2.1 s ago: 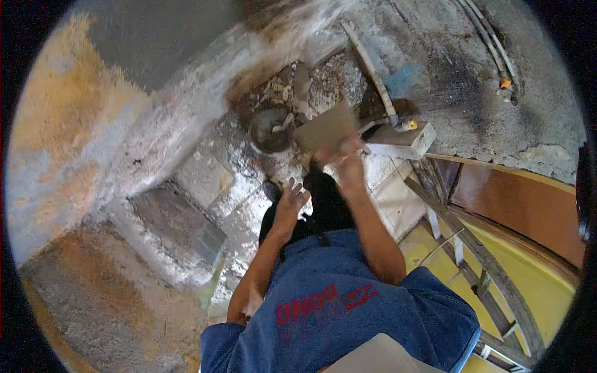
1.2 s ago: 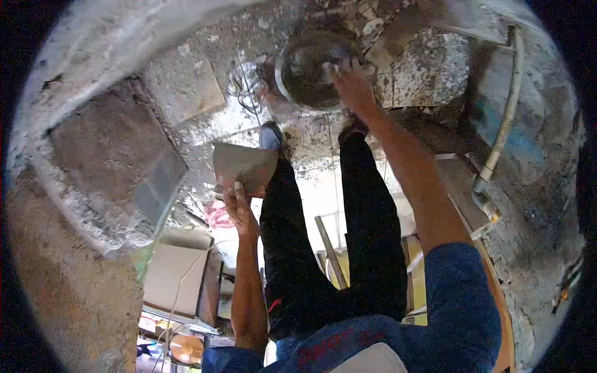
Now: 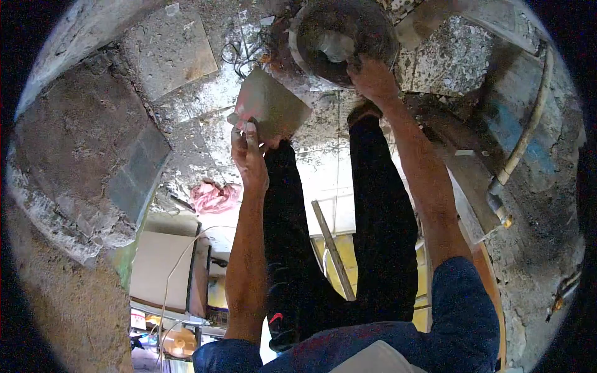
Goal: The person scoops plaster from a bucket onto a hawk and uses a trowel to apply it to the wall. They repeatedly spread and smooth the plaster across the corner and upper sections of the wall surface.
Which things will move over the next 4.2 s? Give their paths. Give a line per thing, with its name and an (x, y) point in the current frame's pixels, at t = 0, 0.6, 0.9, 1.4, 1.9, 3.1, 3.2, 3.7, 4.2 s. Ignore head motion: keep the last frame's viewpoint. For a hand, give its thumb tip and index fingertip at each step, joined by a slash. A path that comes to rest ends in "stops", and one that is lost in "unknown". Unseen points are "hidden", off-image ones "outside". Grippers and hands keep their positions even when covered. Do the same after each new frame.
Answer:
wide red plaster-coated scraper (hawk): (271, 107) (298, 74) (329, 62) (321, 54) (349, 71) (346, 33) (344, 34) (345, 40) (352, 49)
pointed trowel with pale handle: (340, 48) (367, 67) (371, 86) (387, 64) (371, 76) (375, 62) (373, 53) (387, 60) (415, 67)
left hand: (248, 129)/(246, 120) (272, 85)/(274, 79) (303, 60)/(307, 55) (290, 55)/(291, 49) (323, 56)/(323, 54) (327, 52)/(311, 43) (325, 55)/(297, 42) (328, 60)/(308, 50) (329, 72)/(312, 60)
right hand: (347, 71)/(361, 58) (393, 113)/(402, 95) (390, 117)/(397, 102) (392, 101)/(403, 87) (381, 100)/(391, 79) (391, 118)/(403, 96) (394, 117)/(407, 97) (400, 115)/(415, 97) (413, 117)/(426, 100)

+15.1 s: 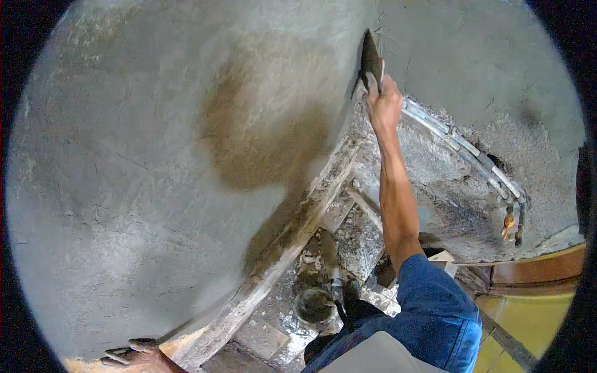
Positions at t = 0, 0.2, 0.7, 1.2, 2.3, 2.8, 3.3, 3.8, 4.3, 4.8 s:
wide red plaster-coated scraper (hawk): (371, 60) (387, 56) (384, 74) (368, 93) (387, 57) (404, 55) (424, 52) (408, 65) (443, 83) (387, 51)
right hand: (372, 76)/(377, 82) (386, 74)/(389, 80) (384, 91)/(387, 93) (374, 112)/(375, 110) (391, 76)/(398, 78) (407, 70)/(410, 74) (417, 65)/(424, 66) (410, 82)/(413, 83) (440, 99)/(447, 93) (387, 67)/(394, 70)

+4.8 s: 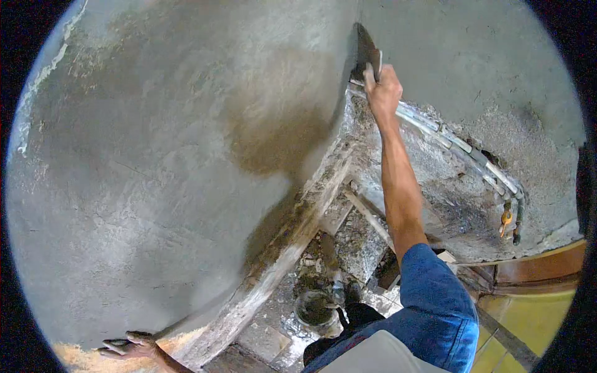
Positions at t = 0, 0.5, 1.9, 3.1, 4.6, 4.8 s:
wide red plaster-coated scraper (hawk): (368, 52) (451, 82) outside (419, 4) (516, 40) (403, 59)
left hand: (126, 334)/(101, 340) (126, 334)/(103, 338) (144, 344)/(127, 345) (131, 333)/(117, 334) (124, 329)/(102, 335) (122, 331)/(101, 334)
right hand: (368, 68)/(376, 70) (442, 98)/(448, 92) outside outside (509, 49)/(513, 43) (427, 71)/(430, 59)

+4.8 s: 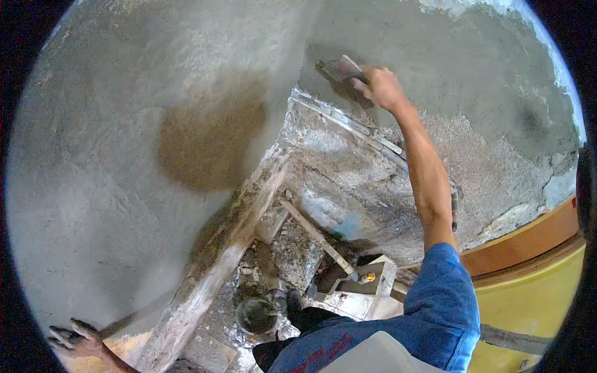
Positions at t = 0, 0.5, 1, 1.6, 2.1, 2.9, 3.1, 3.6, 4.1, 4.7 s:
wide red plaster-coated scraper (hawk): (343, 69) (350, 38) (296, 199) (250, 337) outside (261, 350) (262, 341) (257, 334) (253, 340) (247, 313)
small flat putty knife: hidden hidden hidden hidden hidden (282, 294) (282, 295) (281, 295) (278, 332) (265, 295)
right hand: (363, 79)/(367, 71) (368, 40)/(376, 34) (371, 159)/(372, 146) (272, 355)/(259, 347) (282, 322)/(284, 317) (292, 298)/(288, 291) (292, 299)/(289, 292) (291, 300)/(291, 292) (299, 338)/(304, 333) (284, 306)/(286, 292)

